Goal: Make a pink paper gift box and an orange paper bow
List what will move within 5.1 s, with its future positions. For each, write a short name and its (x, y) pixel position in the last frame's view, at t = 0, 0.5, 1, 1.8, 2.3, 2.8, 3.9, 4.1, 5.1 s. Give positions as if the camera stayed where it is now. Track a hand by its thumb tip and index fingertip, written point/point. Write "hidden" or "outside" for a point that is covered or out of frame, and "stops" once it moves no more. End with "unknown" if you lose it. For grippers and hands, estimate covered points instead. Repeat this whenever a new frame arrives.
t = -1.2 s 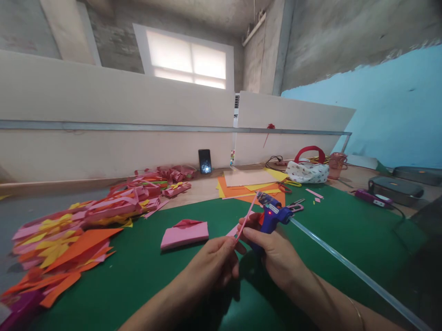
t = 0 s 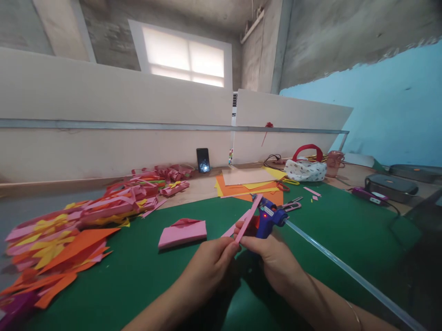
blue hot glue gun: (270, 216) (316, 206) (329, 231) (311, 242) (309, 243) (304, 238) (326, 204) stops
pink paper strip: (241, 234) (219, 223) (241, 271) (242, 274) (242, 275) (241, 274) (240, 253) (233, 235) (235, 214)
pink paper gift box: (182, 234) (182, 234) (182, 234) (182, 234) (182, 234) (182, 234) (182, 234) (182, 234) (192, 230)
left hand: (243, 241)/(241, 260) (227, 227)/(223, 238) (229, 270)/(209, 282) (228, 274)/(210, 285) (229, 274)/(212, 289) (228, 275)/(212, 289) (237, 253)/(224, 273) (237, 240)/(231, 252) (201, 236)/(200, 224)
right hand: (238, 239)/(241, 227) (316, 217)/(314, 209) (321, 248)/(315, 249) (318, 264)/(316, 262) (321, 268)/(309, 261) (315, 262)/(306, 256) (332, 213)/(331, 212) (322, 209)/(322, 207) (223, 213)/(221, 214)

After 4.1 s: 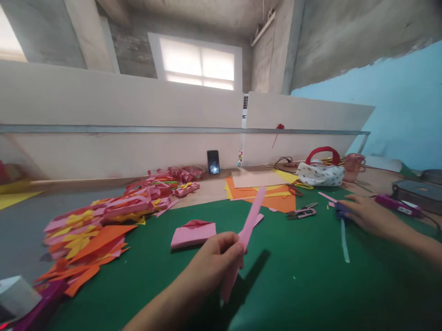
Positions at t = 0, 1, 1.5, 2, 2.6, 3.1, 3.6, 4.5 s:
pink paper strip: (244, 239) (246, 217) (243, 216) (241, 219) (243, 230) (257, 228) (258, 224) (226, 168)
pink paper gift box: (193, 235) (202, 231) (209, 221) (211, 222) (207, 225) (205, 225) (205, 222) (214, 223)
left hand: (249, 244)/(242, 257) (212, 237)/(210, 225) (218, 230)/(217, 216) (222, 233)/(220, 215) (221, 237)/(216, 224) (218, 238)/(219, 235) (223, 231)/(226, 232) (223, 214)/(221, 215)
right hand: (341, 215)/(340, 214) (233, 216)/(232, 216) (234, 216)/(237, 220) (234, 220)/(238, 224) (228, 231)/(230, 235) (229, 232)/(226, 238) (227, 228)/(231, 236) (223, 212)/(225, 210)

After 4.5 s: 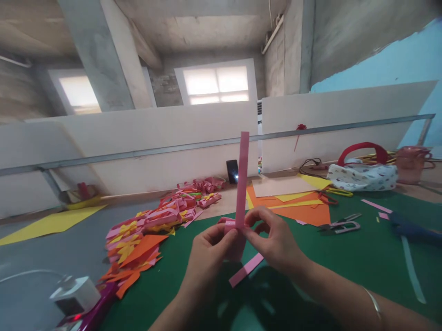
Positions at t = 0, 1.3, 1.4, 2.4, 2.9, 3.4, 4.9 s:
pink paper strip: (242, 180) (227, 275) (229, 275) (228, 278) (230, 240) (239, 231) (235, 257)
pink paper gift box: (233, 239) (233, 246) (233, 246) (230, 236) (229, 236) (237, 233) (242, 233)
left hand: (241, 229)/(241, 230) (245, 229)/(243, 235) (245, 227)/(243, 234) (243, 232)/(244, 235) (241, 238)/(232, 234) (237, 247)/(234, 215) (240, 257)/(242, 213)
right hand: (243, 226)/(245, 225) (243, 233)/(236, 235) (244, 232)/(235, 235) (241, 231)/(243, 233) (239, 232)/(242, 234) (251, 217)/(253, 218) (254, 210)/(259, 209)

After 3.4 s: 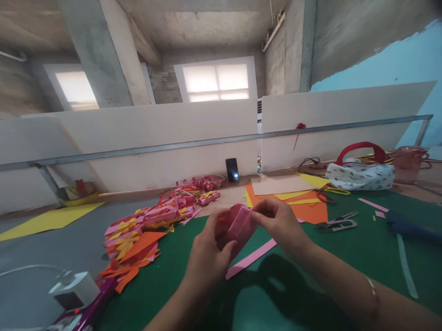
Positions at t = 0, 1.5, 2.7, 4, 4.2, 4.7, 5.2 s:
pink paper strip: (237, 228) (234, 253) (222, 251) (219, 212) (223, 219) (245, 244) (247, 247)
pink paper gift box: (235, 230) (240, 230) (230, 229) (221, 248) (218, 256) (231, 280) (232, 288)
pink-handled thread snips: (340, 225) (340, 225) (340, 225) (340, 225) (340, 225) (334, 232) (310, 241)
left hand: (235, 243)/(233, 212) (238, 253)/(241, 211) (245, 243)/(241, 224) (224, 219)/(219, 215) (227, 226)/(227, 224) (250, 264)/(249, 261) (253, 269)/(251, 265)
right hand: (249, 214)/(252, 215) (252, 207)/(257, 207) (240, 229)/(235, 222) (279, 216)/(271, 209) (369, 201)/(358, 204) (348, 228)/(339, 234) (327, 251)/(308, 245)

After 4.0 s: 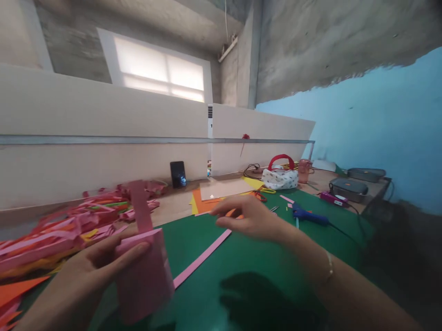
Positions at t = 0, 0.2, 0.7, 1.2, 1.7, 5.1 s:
blue hot glue gun: (304, 213) (304, 213) (304, 213) (304, 213) (304, 213) (246, 283)
pink paper strip: (146, 230) (149, 237) (175, 261) (177, 264) (183, 270) (181, 301)
pink paper gift box: (144, 275) (135, 288) (150, 313) (149, 324) (153, 327) (176, 321)
pink-handled thread snips: (263, 221) (263, 221) (262, 226) (242, 240) (199, 281) (222, 257)
left hand: (151, 238)/(147, 233) (152, 246)/(156, 242) (176, 283)/(179, 280) (178, 288)/(181, 284) (183, 302)/(188, 287) outside/(198, 303)
right hand: (215, 221)/(208, 216) (281, 199)/(276, 201) (271, 221)/(266, 227) (256, 244)/(242, 243) (201, 272)/(214, 295) (256, 317)/(255, 294)

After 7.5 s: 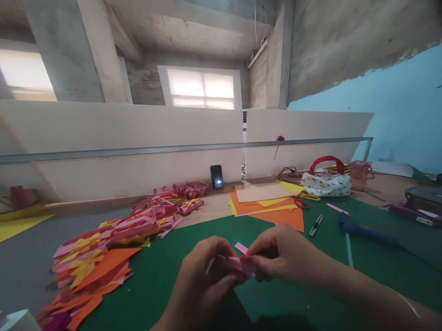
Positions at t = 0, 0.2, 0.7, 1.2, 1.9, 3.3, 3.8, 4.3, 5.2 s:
pink paper strip: (237, 264) (240, 264) (240, 264) (241, 266) hidden (229, 243) (227, 242) (219, 235) (221, 233)
pink paper gift box: (233, 271) (234, 273) (237, 269) (239, 270) (238, 262) (227, 245) (225, 246) (218, 243) (220, 238)
left hand: (241, 273)/(233, 264) (236, 276)/(234, 267) (247, 268)/(245, 262) (234, 257)/(238, 260) (235, 257)/(232, 264) (231, 255)/(234, 239) (233, 249)/(238, 241) (226, 250)/(234, 242) (230, 254)/(241, 245)
right hand: (255, 264)/(246, 277) (261, 271)/(247, 282) (258, 261)/(255, 270) (254, 258)/(255, 268) (251, 254)/(251, 263) (239, 252)/(239, 272) (241, 248)/(240, 264) (238, 259)/(231, 260) (241, 247)/(238, 258)

